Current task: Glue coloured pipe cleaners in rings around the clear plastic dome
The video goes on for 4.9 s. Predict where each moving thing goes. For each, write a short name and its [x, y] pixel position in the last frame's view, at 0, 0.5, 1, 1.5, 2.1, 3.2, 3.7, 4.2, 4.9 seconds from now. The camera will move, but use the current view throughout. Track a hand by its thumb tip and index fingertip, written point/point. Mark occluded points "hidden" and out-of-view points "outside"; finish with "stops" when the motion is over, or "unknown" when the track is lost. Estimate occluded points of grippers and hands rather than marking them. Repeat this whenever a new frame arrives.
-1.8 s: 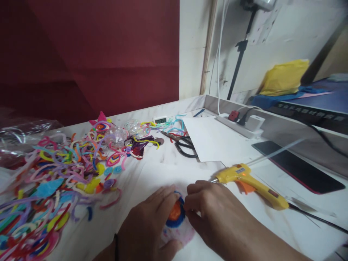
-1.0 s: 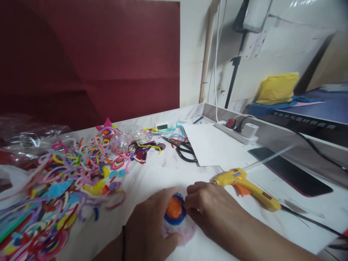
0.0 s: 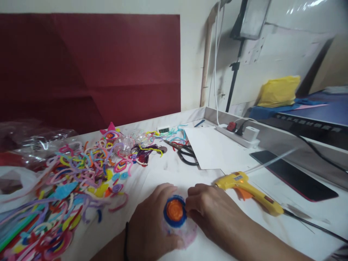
left hand: [178, 242]/[177, 192] [182, 247]/[178, 197] [183, 244]/[183, 204] [186, 242]/[184, 204] [186, 245]/[185, 201] [178, 239]/[183, 199] [183, 244]/[184, 201] [183, 240]/[184, 201] [185, 243]/[184, 200]
right hand: [192, 212]/[193, 223] [191, 205]/[191, 217] [192, 202]/[192, 215] [189, 205]/[194, 217] [191, 205]/[195, 216] [190, 215]/[189, 220] [195, 208]/[195, 220] [193, 206]/[194, 218] [195, 206]/[189, 217]

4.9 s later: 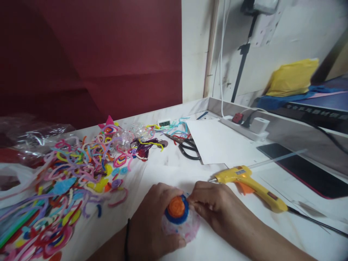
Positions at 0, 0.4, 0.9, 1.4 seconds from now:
left hand: [185, 241]/[185, 197] [184, 228]/[181, 191] [189, 232]/[186, 195] [188, 229]/[182, 203]
right hand: [196, 203]/[190, 215] [194, 206]/[190, 218] [194, 205]/[190, 215] [195, 217]/[189, 217]

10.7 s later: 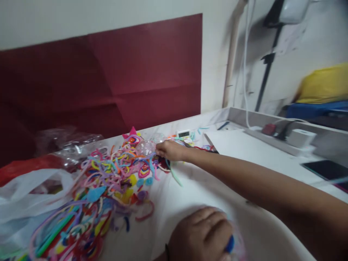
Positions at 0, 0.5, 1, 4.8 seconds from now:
tangled bunch of pink, blue and green pipe cleaners: [163, 162] [164, 161] [164, 161] [183, 147]
left hand: [240, 255]/[234, 230] [234, 257]/[229, 219] [231, 241]/[230, 221] [212, 249]/[214, 202]

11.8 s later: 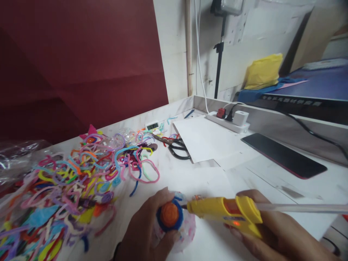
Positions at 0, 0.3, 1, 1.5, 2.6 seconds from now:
left hand: [170, 226]/[167, 196] [169, 226]/[166, 197] [166, 227]/[166, 198] [169, 228]/[167, 198] [177, 232]/[167, 197]

